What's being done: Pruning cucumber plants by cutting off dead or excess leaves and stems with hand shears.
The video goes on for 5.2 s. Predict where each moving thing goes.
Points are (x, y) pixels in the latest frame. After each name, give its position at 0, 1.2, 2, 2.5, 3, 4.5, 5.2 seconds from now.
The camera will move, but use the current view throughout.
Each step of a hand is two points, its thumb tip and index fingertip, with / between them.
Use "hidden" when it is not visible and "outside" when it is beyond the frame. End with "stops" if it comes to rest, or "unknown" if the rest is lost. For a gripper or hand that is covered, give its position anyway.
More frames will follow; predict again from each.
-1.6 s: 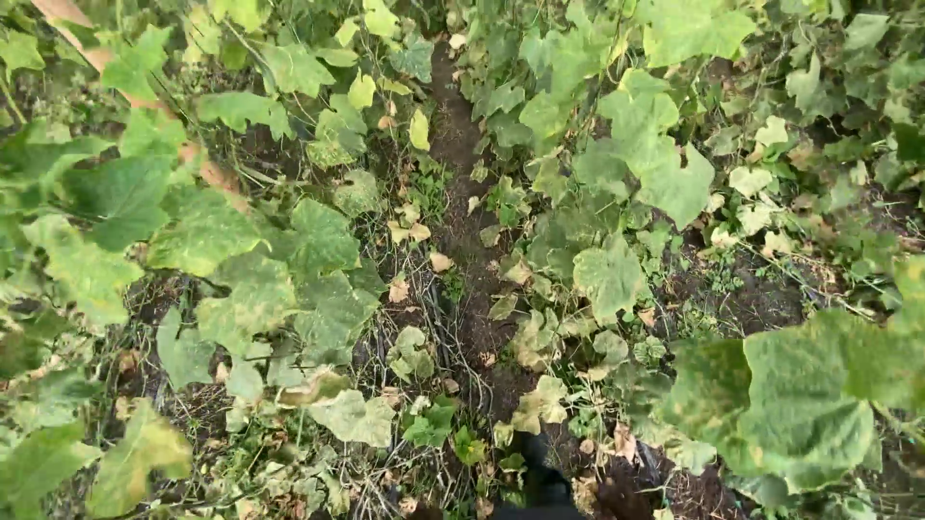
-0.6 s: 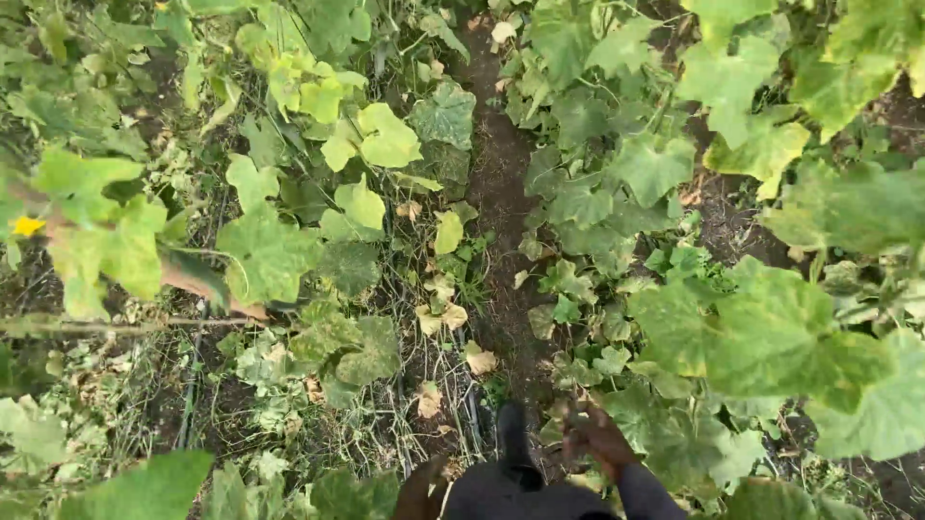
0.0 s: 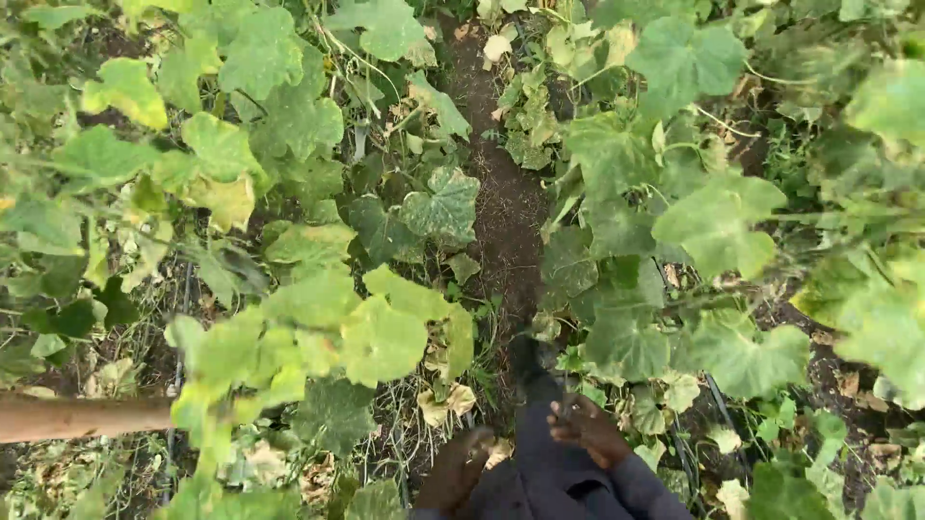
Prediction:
metal hand shears: (561, 410) outside outside outside hidden outside outside
left hand: (486, 443)/(493, 433) outside outside outside outside outside outside
right hand: (556, 408)/(558, 400) outside outside outside outside outside outside

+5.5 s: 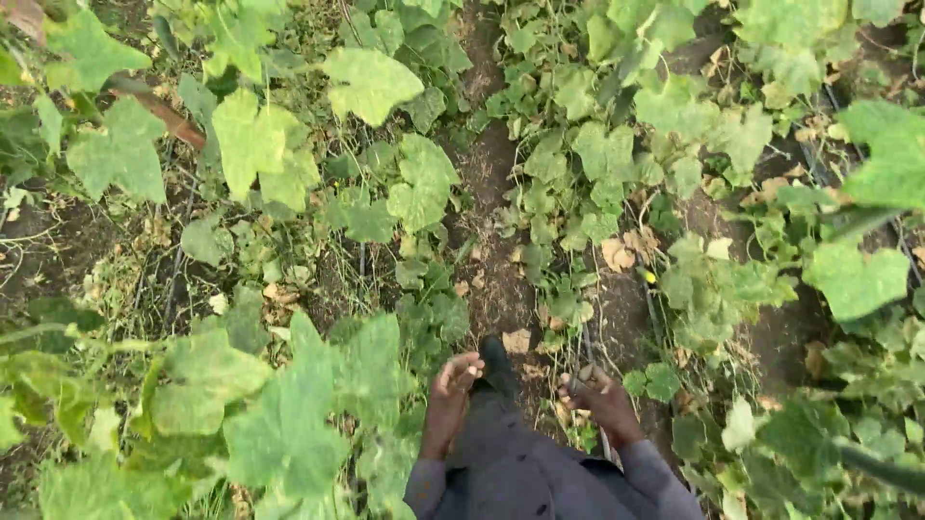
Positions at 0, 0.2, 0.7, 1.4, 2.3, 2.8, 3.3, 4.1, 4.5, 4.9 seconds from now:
metal hand shears: (581, 376) (568, 289) (519, 127) outside outside outside outside outside outside outside
left hand: (472, 369)/(479, 357) (444, 242)/(461, 245) (456, 89)/(463, 99) outside outside outside outside outside outside outside
right hand: (571, 387)/(575, 385) (560, 290)/(561, 300) (509, 128)/(508, 140) outside outside outside outside outside outside outside

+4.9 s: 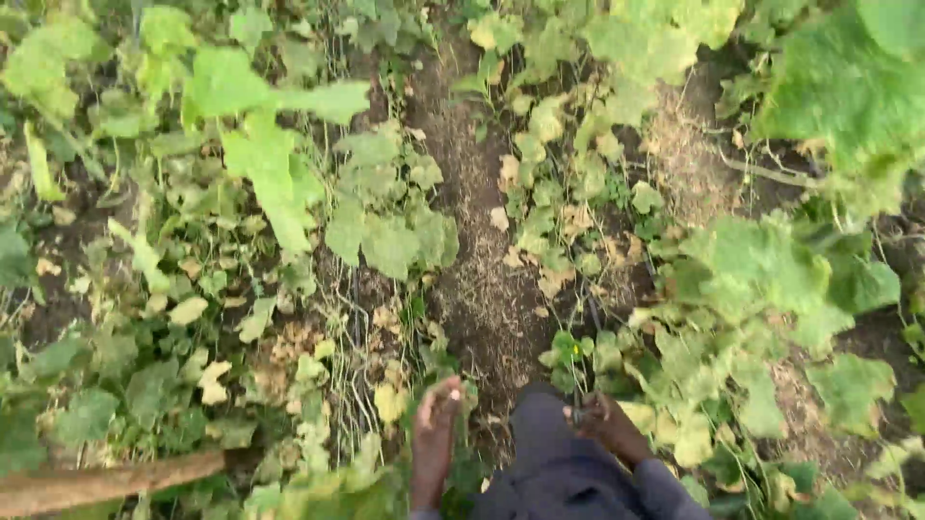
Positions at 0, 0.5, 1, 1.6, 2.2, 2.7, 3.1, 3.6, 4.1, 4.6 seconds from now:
metal hand shears: (578, 400) (516, 203) (481, 59) (463, 2) outside outside outside outside outside outside
left hand: (456, 392)/(457, 381) (440, 169)/(446, 179) (424, 51)/(428, 61) outside outside outside outside outside outside outside
right hand: (566, 411)/(581, 410) (510, 212)/(518, 208) (478, 44)/(485, 66) outside/(467, 3) outside outside outside outside outside outside

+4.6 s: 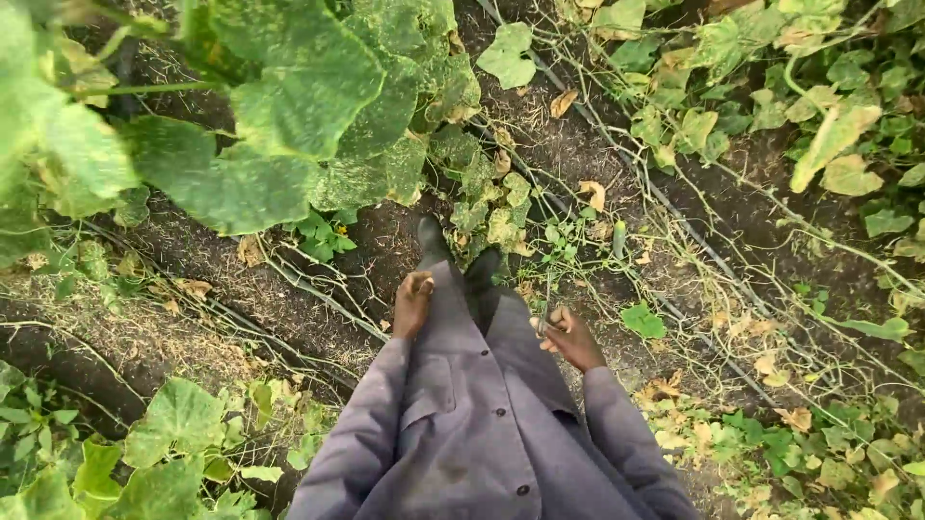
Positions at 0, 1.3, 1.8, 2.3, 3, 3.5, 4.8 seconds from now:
metal hand shears: (546, 315) (506, 279) (526, 254) (531, 246) (538, 249) (540, 249) (543, 243)
small green weed sprig: (567, 240) (567, 240) (562, 240) (544, 269) hidden hidden hidden
left hand: (431, 279)/(432, 274) (512, 278)/(518, 278) (530, 258)/(536, 255) (535, 249)/(540, 248) (542, 250)/(544, 252) (544, 249)/(547, 250) (545, 245)/(548, 245)
right hand: (542, 326)/(546, 322) (562, 260)/(561, 264) (553, 249)/(558, 255) (547, 283)/(541, 284) (570, 280)/(573, 288) (577, 299)/(569, 309) (586, 282)/(599, 290)

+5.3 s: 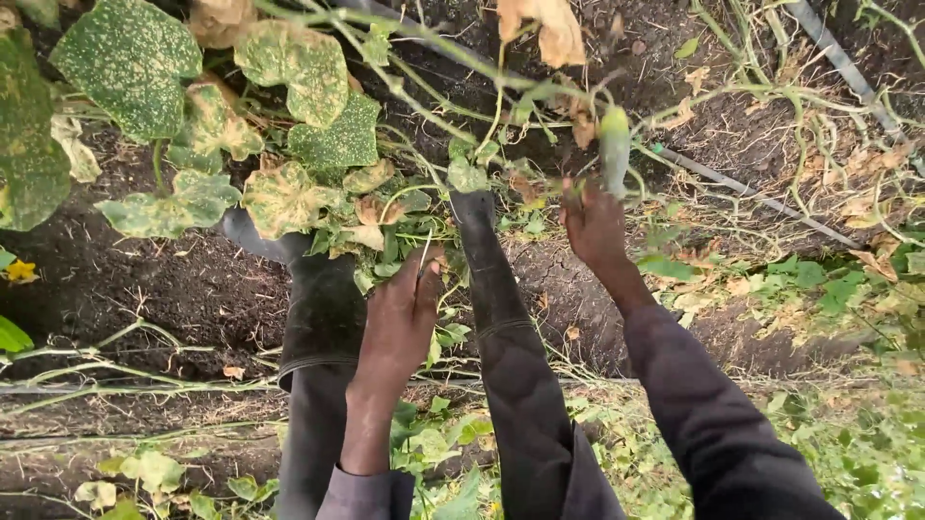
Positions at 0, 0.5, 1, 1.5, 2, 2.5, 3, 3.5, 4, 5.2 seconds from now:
metal hand shears: (423, 259) (417, 259) (473, 274) (585, 205) (587, 169) (600, 206) (569, 200) (600, 161) (524, 186) (477, 182)
small green cucumber: (614, 149) (529, 152) (529, 152) (529, 152) (543, 164) (527, 204) (523, 208) (469, 258) hidden hidden
left hand: (428, 276)/(442, 255) (423, 277)/(434, 253) (485, 282)/(506, 272) (518, 200)/(508, 173) (545, 177)/(539, 152) (522, 224)/(521, 195) (515, 225)/(521, 196) (464, 277)/(455, 260) (457, 167)/(440, 147) (452, 157)/(445, 146)
right hand: (563, 187)/(566, 200) (532, 258)/(529, 215) (465, 317)/(467, 294) (588, 221)/(591, 207) (605, 184)/(604, 166) (635, 215)/(632, 209) (587, 217)/(592, 210) (607, 185)/(613, 186) (530, 219)/(538, 221) (481, 196)/(489, 198)

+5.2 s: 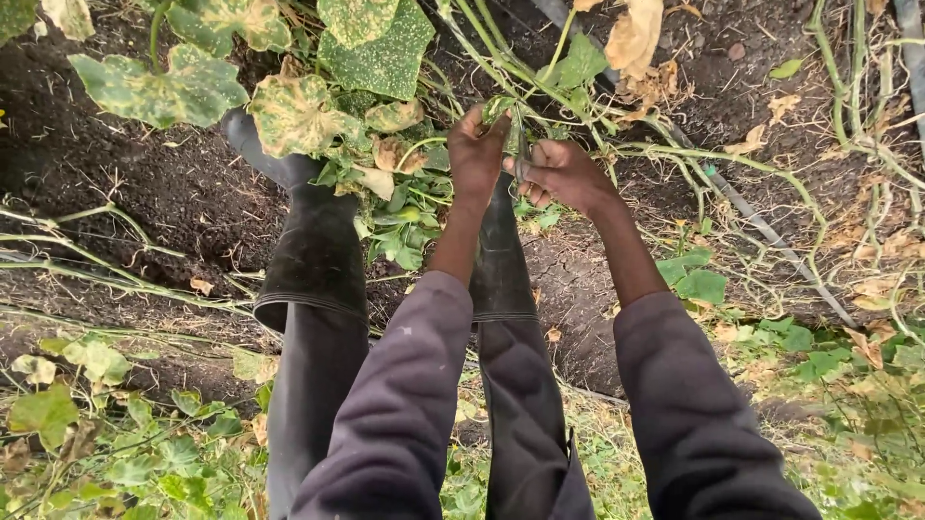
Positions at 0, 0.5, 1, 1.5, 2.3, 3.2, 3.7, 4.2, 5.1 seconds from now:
metal hand shears: (520, 153) (515, 215) (466, 177) (468, 181) (431, 137) (430, 136) (435, 189) (397, 195) (356, 152)
yellow-brown withered leaf: (299, 116) (299, 116) (299, 116) (312, 121) (307, 112) (359, 73) (349, 71) (349, 168) (325, 183)
left hand: (497, 117)/(491, 103) (424, 218)/(431, 206) (432, 152)/(439, 112) (419, 178)/(434, 163) (398, 140)/(400, 128) (377, 184)/(391, 180) (338, 74)/(302, 35) (322, 148)/(305, 118) (286, 163)/(282, 156)
right hand: (520, 170)/(528, 174) (514, 237)/(521, 240) (455, 191)/(458, 202) (458, 193)/(474, 201) (417, 149)/(427, 162) (414, 148)/(435, 158) (421, 199)/(444, 209) (404, 213)/(418, 204) (340, 171)/(370, 167)

